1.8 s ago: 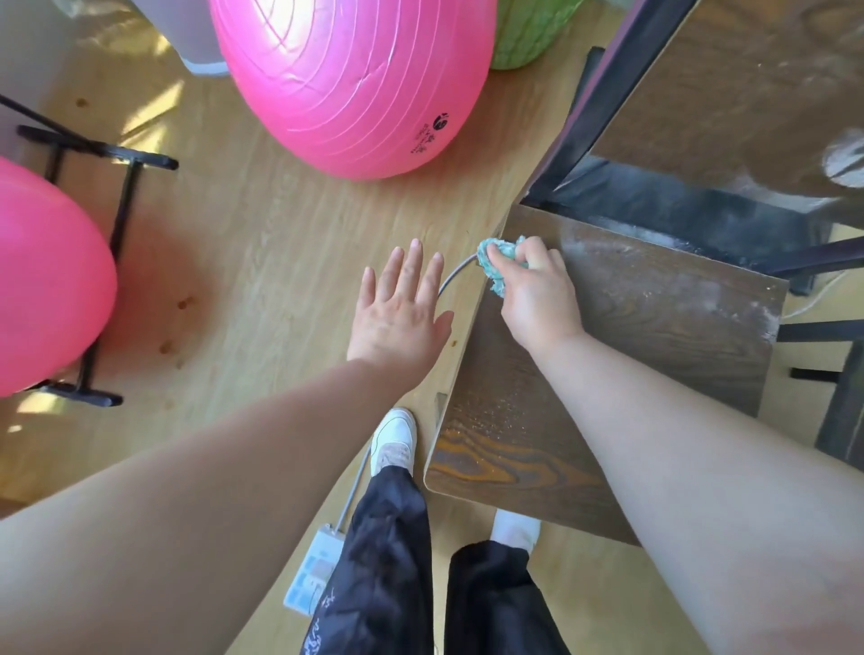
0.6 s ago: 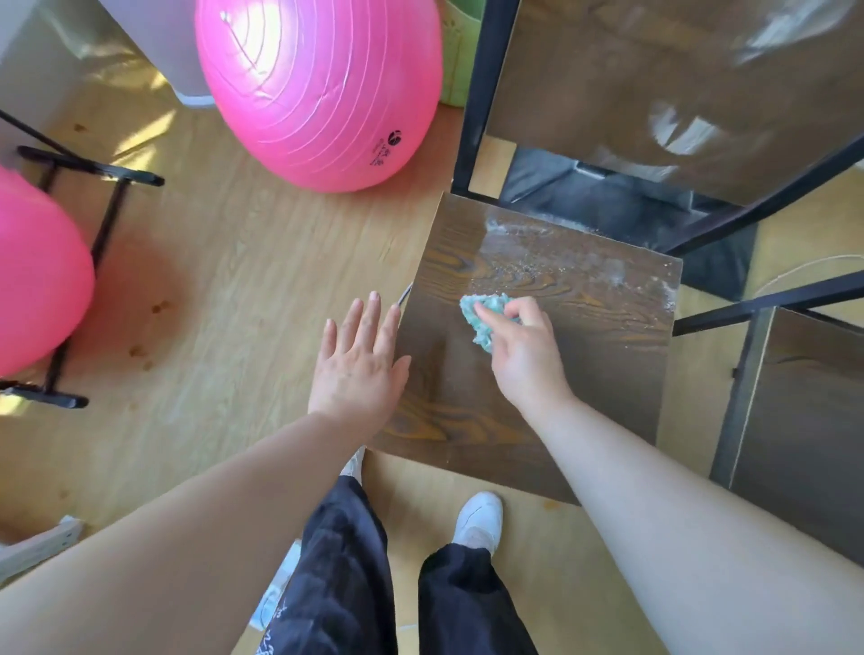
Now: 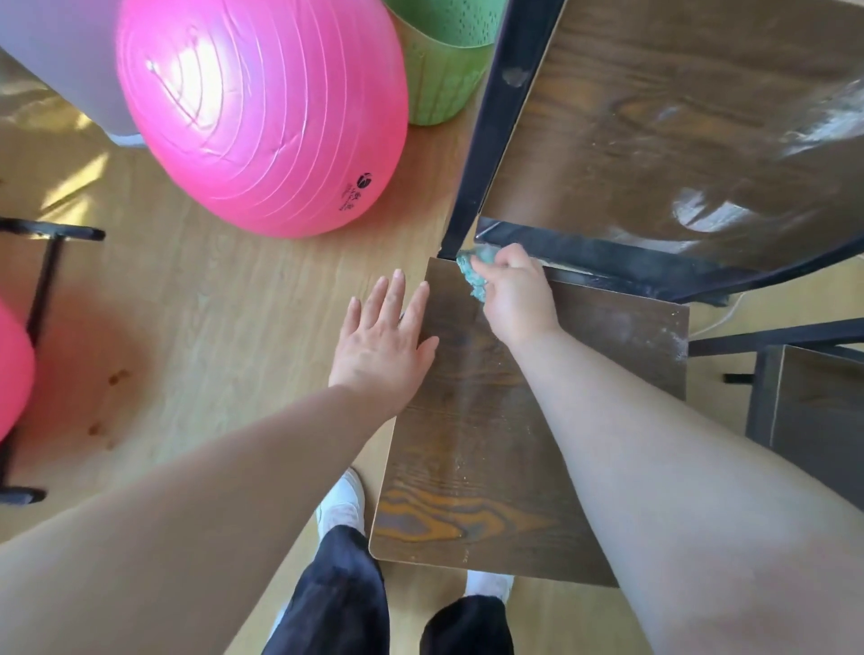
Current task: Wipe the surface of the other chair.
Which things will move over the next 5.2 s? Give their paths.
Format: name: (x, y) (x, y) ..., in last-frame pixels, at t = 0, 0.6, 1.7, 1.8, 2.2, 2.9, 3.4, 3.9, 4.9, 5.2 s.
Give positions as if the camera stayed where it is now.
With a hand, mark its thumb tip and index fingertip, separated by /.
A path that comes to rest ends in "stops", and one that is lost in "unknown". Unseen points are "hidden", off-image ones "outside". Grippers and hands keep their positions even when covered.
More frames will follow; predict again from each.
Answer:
small teal cleaning cloth: (475, 270) (449, 421) (534, 319) (539, 286) (519, 289) (475, 506) (534, 466) (555, 286) (507, 532) (510, 572)
left hand: (430, 331)/(417, 277) (414, 419)/(396, 365) (466, 380)/(457, 323) (476, 353)/(468, 298) (471, 341)/(464, 289) (442, 459)/(429, 404) (464, 451)/(450, 396) (496, 362)/(486, 310) (484, 479)/(473, 422) (495, 485)/(487, 428)
right hand: (490, 288)/(483, 261) (467, 440)/(445, 412) (551, 325)/(545, 314) (553, 286)/(550, 279) (520, 303)/(520, 298) (484, 520)/(484, 517) (525, 480)/(532, 466) (562, 290)/(565, 272) (523, 555)/(511, 534) (524, 588)/(512, 568)

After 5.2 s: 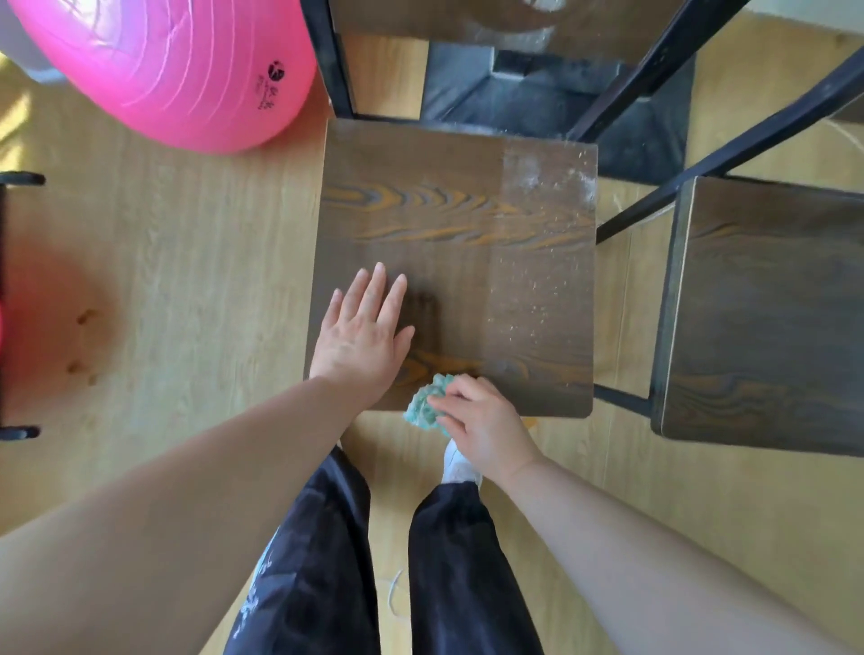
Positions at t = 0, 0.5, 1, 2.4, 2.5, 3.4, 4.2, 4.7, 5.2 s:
small teal cleaning cloth: (431, 404) (515, 128) (500, 172) (570, 161) (559, 148) (515, 320) (568, 281) (573, 159) (570, 254)
left hand: (404, 322)/(395, 273) (442, 188)/(433, 136) (453, 200)/(444, 152) (526, 189)/(518, 139) (535, 170)/(530, 118) (506, 289)/(502, 240) (503, 282)/(497, 230) (523, 187)/(526, 131) (506, 216)/(507, 164)
right hand: (445, 415)/(433, 400) (526, 123)/(532, 110) (509, 185)/(505, 168) (580, 162)/(583, 148) (571, 145)/(579, 131) (522, 329)/(511, 314) (579, 295)/(573, 273) (583, 161)/(587, 153) (584, 260)/(577, 257)

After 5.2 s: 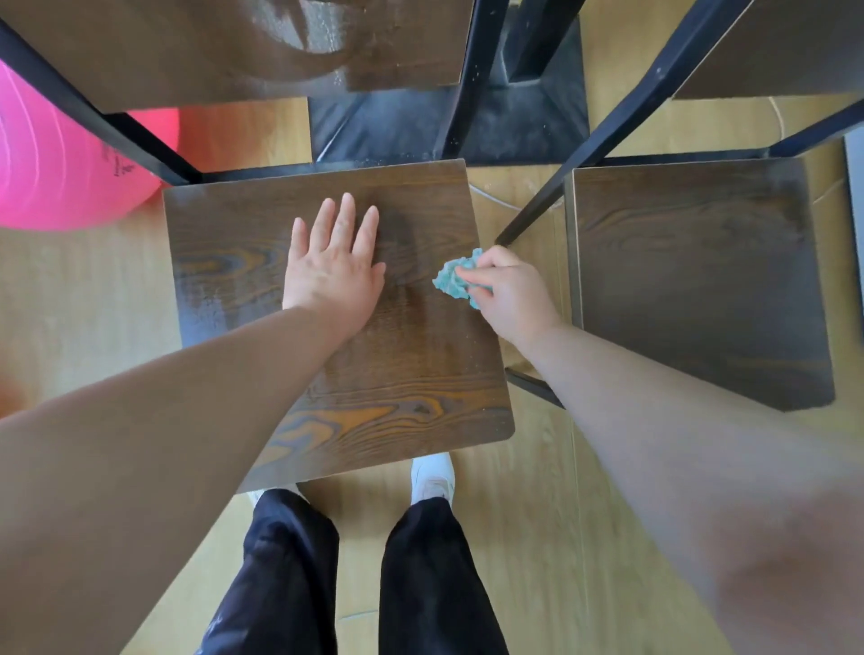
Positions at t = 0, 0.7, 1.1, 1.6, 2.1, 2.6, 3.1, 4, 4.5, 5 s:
small teal cleaning cloth: (458, 278) (482, 438) (465, 259) (439, 186) (439, 331) (420, 430) (449, 419) (200, 476) (477, 354) (465, 344)
left hand: (376, 256)/(364, 201) (396, 305)/(384, 252) (395, 253)/(383, 196) (342, 195)/(329, 138) (334, 251)/(321, 197) (342, 337)/(328, 285) (289, 358)/(275, 305) (120, 350)/(95, 294) (266, 355)/(251, 297) (285, 348)/(271, 295)
right hand: (471, 282)/(466, 279) (499, 453)/(485, 433) (479, 268)/(473, 247) (453, 192)/(448, 168) (460, 344)/(440, 326) (441, 444)/(425, 420) (455, 438)/(455, 406) (213, 484)/(205, 458) (486, 359)/(493, 346) (471, 363)/(473, 333)

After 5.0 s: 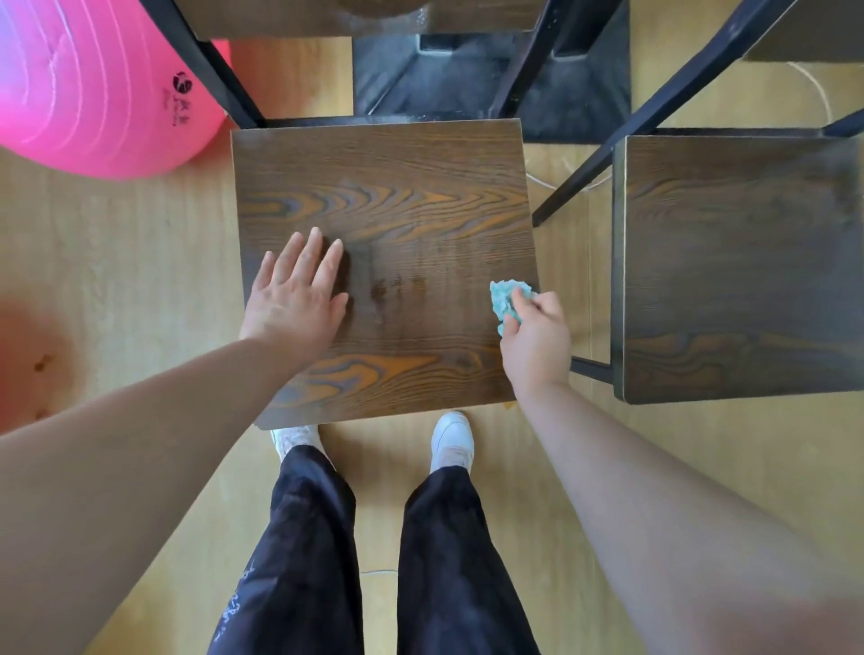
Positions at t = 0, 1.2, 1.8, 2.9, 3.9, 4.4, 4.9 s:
small teal cleaning cloth: (509, 301) (246, 390) (501, 259) (238, 276) (508, 143) (479, 133) (308, 143)
left hand: (340, 289)/(329, 238) (178, 284)/(154, 232) (293, 276)/(271, 223) (143, 280)/(114, 231) (317, 193)/(301, 135) (315, 189)/(295, 138) (237, 229)/(210, 183)
right hand: (514, 319)/(517, 291) (269, 412)/(245, 387) (512, 257)/(514, 254) (245, 295)/(235, 274) (517, 128)/(529, 130) (478, 133)/(495, 121) (313, 152)/(315, 126)

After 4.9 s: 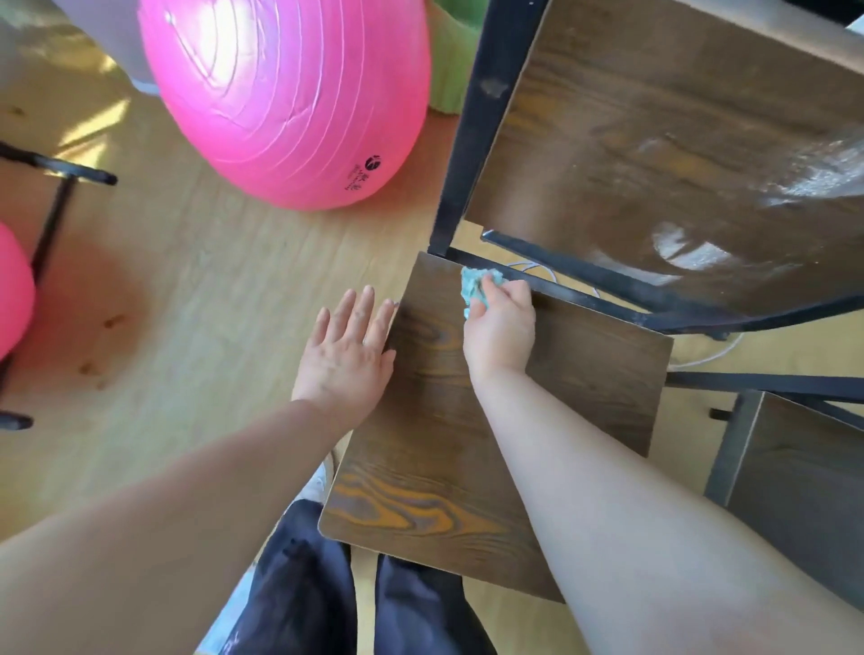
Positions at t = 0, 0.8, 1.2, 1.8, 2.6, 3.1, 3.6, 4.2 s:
small teal cleaning cloth: (478, 286) (393, 320) (360, 429) (374, 553) (536, 459) (537, 444) (564, 406) (527, 471)
left hand: (388, 343)/(382, 293) (321, 346)/(315, 291) (334, 371)/(329, 315) (377, 432)/(383, 373) (530, 424)/(522, 434) (510, 420)/(508, 419) (506, 381)/(502, 374) (458, 460)/(474, 454)
right hand: (481, 298)/(490, 273) (397, 335)/(388, 310) (368, 448)/(362, 417) (389, 571)/(374, 538) (554, 466)/(551, 449) (585, 460)/(580, 450) (640, 433)/(634, 419) (589, 515)/(578, 500)

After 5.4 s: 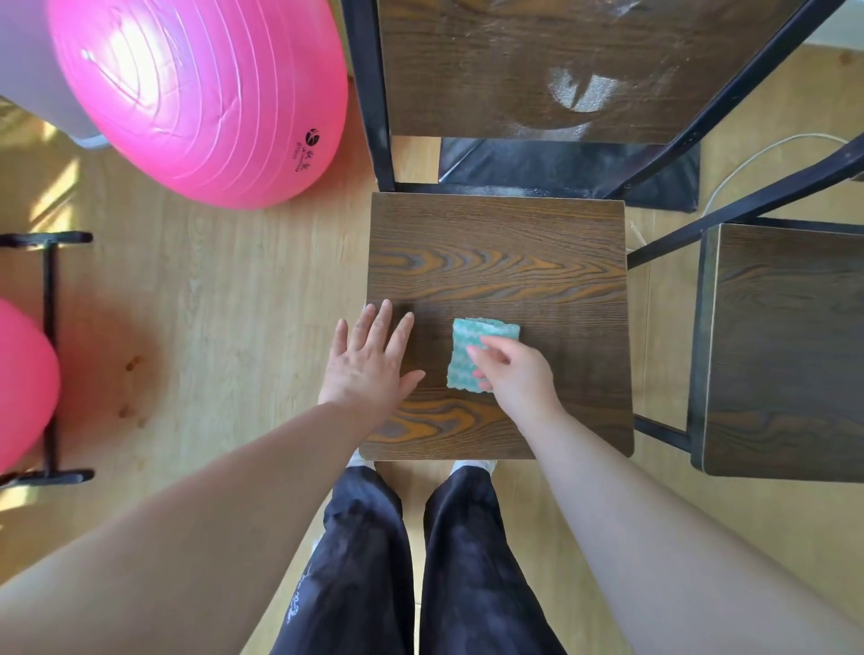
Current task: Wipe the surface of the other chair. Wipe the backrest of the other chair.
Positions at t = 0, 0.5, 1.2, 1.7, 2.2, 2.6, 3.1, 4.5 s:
small teal cleaning cloth: (481, 354) (479, 344) (431, 135) outside (364, 113) (380, 189) (403, 86) (423, 139)
left hand: (421, 362)/(405, 306) (414, 366)/(395, 307) (359, 176)/(314, 91) (326, 110)/(276, 12) (326, 196)/(292, 132) (334, 216)/(302, 154) (368, 183)/(331, 94) (415, 222)/(372, 156)
right hand: (474, 346)/(483, 335) (465, 356)/(481, 323) (432, 123)/(440, 94) outside (361, 113)/(367, 124) (380, 193)/(377, 178) (419, 106)/(418, 54) (432, 160)/(428, 132)

